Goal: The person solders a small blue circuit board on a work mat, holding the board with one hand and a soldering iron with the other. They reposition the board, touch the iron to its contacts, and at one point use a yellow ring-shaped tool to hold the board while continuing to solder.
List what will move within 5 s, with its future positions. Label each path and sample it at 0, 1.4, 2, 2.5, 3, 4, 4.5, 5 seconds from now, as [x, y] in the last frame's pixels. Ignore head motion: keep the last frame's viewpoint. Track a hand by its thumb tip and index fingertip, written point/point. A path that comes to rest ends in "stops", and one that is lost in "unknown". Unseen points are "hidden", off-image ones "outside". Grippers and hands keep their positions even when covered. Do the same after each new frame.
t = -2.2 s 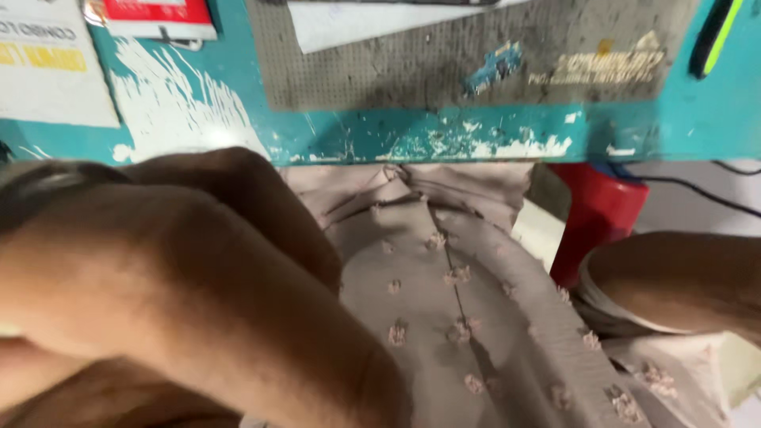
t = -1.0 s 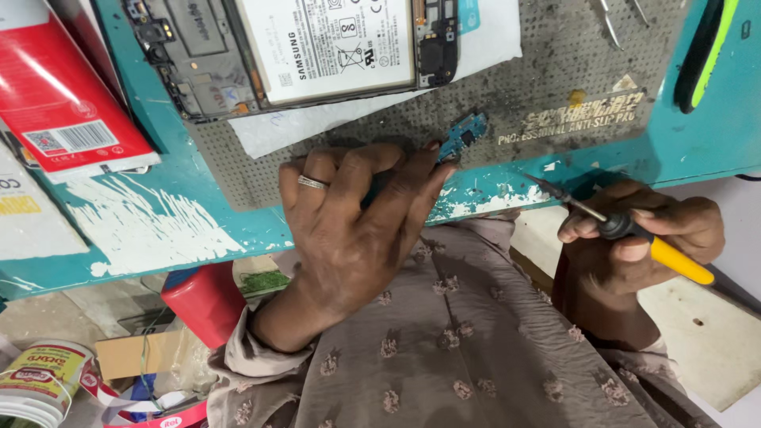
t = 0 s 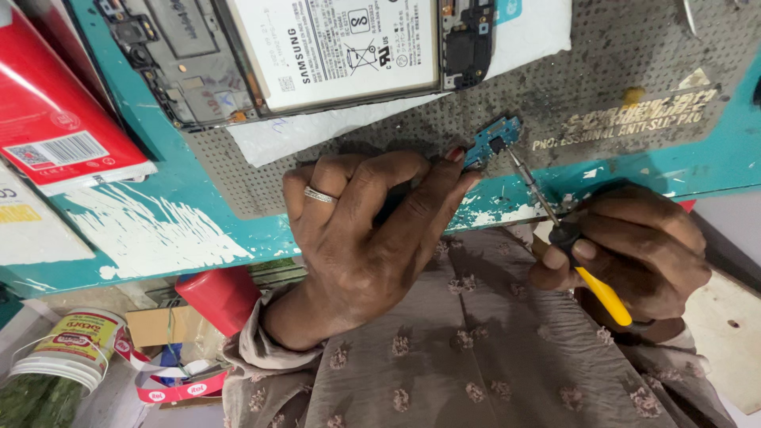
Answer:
yellow-handled soldering iron: [567, 239] [565, 242] [552, 232] [548, 225] [588, 241] [695, 153] [682, 152] [678, 153]
right hand: [539, 245]/[573, 243] [539, 246]/[576, 253] [532, 234]/[565, 243] [526, 227]/[561, 238] [582, 234]/[611, 239] [680, 158]/[730, 151] [666, 157]/[722, 155] [668, 165]/[718, 161]

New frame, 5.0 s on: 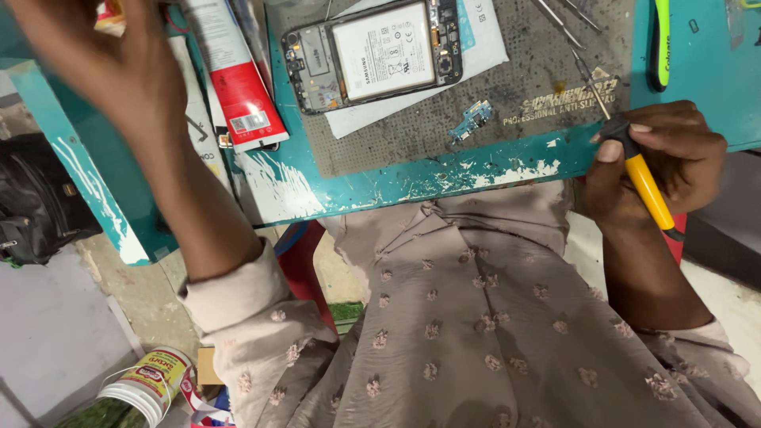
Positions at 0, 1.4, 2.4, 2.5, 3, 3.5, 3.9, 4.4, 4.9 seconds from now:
yellow-handled soldering iron: [618, 131] [480, 205] [505, 207] [497, 214] [482, 220] stops
yellow solder wire spool: hidden [419, 228] [392, 197] [392, 196] [398, 201] stops
left hand: outside [419, 248]/[379, 223] [408, 207]/[386, 193] [405, 208]/[385, 192] [410, 216]/[391, 201] stops
right hand: [613, 139]/[648, 133] [450, 236]/[461, 220] [496, 213]/[507, 191] [489, 218]/[501, 201] [476, 225]/[485, 211] stops

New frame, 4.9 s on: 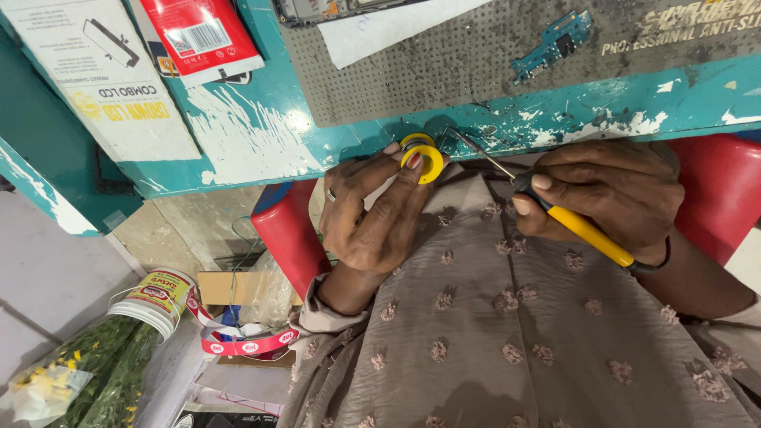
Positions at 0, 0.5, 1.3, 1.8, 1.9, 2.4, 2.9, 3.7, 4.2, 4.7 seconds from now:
yellow-handled soldering iron: [526, 185] [524, 186] [719, 141] outside outside [645, 167] [629, 171] [621, 162] stops
yellow solder wire spool: [420, 159] [420, 159] [320, 89] stops
left hand: [435, 177]/[416, 160] [433, 177]/[416, 159] [341, 89]/[293, 78] [343, 83]/[290, 74] [346, 88]/[285, 76] [522, 102]/[506, 51] [526, 94]/[517, 62] stops
right hand: [516, 188]/[538, 180] [518, 190]/[539, 182] outside/[741, 156] outside outside [635, 171]/[663, 167] [611, 178]/[640, 175] [598, 175]/[634, 172] [601, 173]/[634, 172] [610, 169]/[639, 169]

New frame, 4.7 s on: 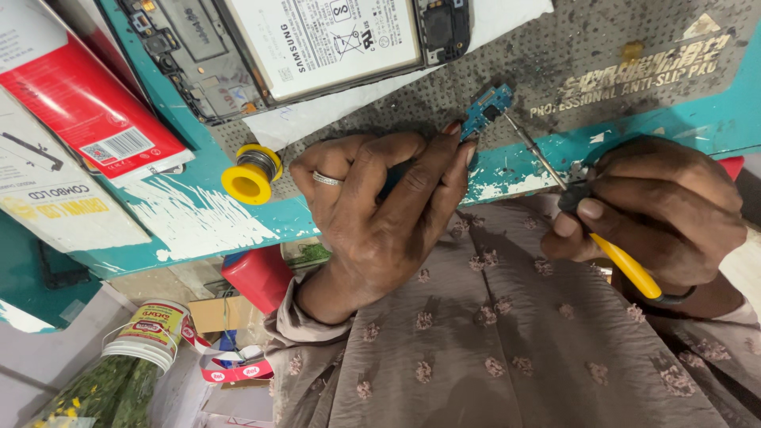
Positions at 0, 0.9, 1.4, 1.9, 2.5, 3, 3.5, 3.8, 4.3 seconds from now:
yellow-handled soldering iron: [574, 199] [567, 195] [567, 194] [571, 196] [570, 197] [583, 203] [618, 218] [565, 219] [536, 235]
yellow solder wire spool: [251, 176] [251, 176] [251, 176] [251, 176] [251, 176] [251, 176] [251, 176] [253, 175] [391, 230]
left hand: [466, 155]/[450, 135] [465, 155]/[451, 134] [465, 153]/[451, 137] [466, 154]/[452, 138] [465, 155]/[451, 138] [465, 154]/[452, 134] [351, 229]/[323, 233] [285, 177]/[226, 168] [406, 238]/[383, 224]
right hand: [561, 206]/[586, 209] [550, 200]/[580, 202] [547, 203]/[579, 202] [554, 201]/[584, 203] [553, 205]/[587, 205] [569, 202]/[598, 207] [594, 216]/[615, 205] [564, 219]/[584, 210] [535, 233]/[555, 225]

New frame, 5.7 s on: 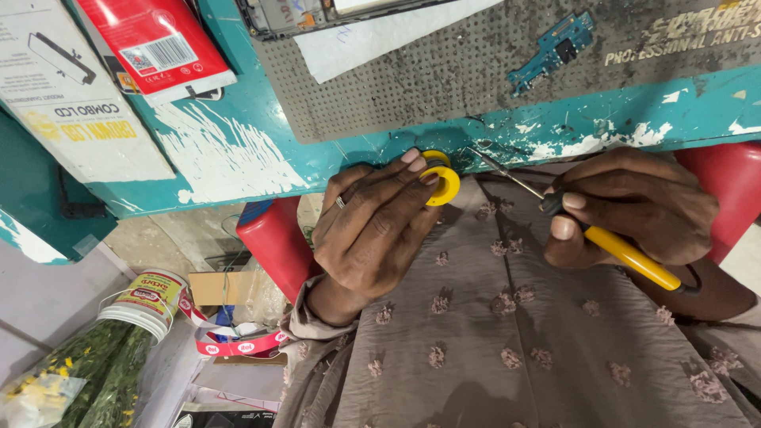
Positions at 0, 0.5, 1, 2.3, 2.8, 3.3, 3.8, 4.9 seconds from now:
yellow-handled soldering iron: [555, 204] [554, 205] [554, 207] [637, 196] [613, 184] [608, 179] stops
yellow solder wire spool: [436, 180] [436, 180] [436, 180] [250, 118] stops
left hand: [444, 203]/[425, 180] [445, 201]/[424, 180] [444, 203]/[425, 178] [523, 104]/[515, 70] [525, 106]/[518, 88] stops
right hand: [552, 207]/[571, 197] [550, 211]/[573, 201] [548, 213]/[573, 199] [610, 213]/[657, 207] [588, 191]/[626, 190] [573, 197]/[621, 187] [579, 188]/[621, 185] [575, 195]/[619, 185]

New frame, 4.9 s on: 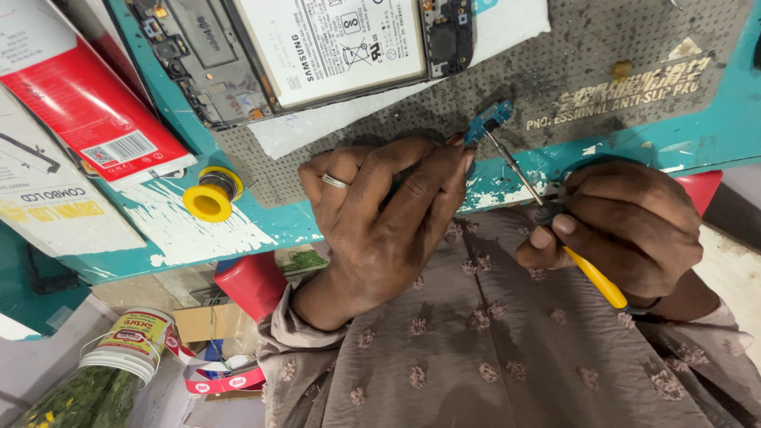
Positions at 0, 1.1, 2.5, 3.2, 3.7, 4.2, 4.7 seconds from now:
right hand: [524, 233]/[559, 224] [521, 231]/[560, 224] [526, 230]/[561, 225] [527, 253]/[579, 224] [530, 239]/[578, 219] [528, 245]/[578, 220] [533, 230]/[578, 218]

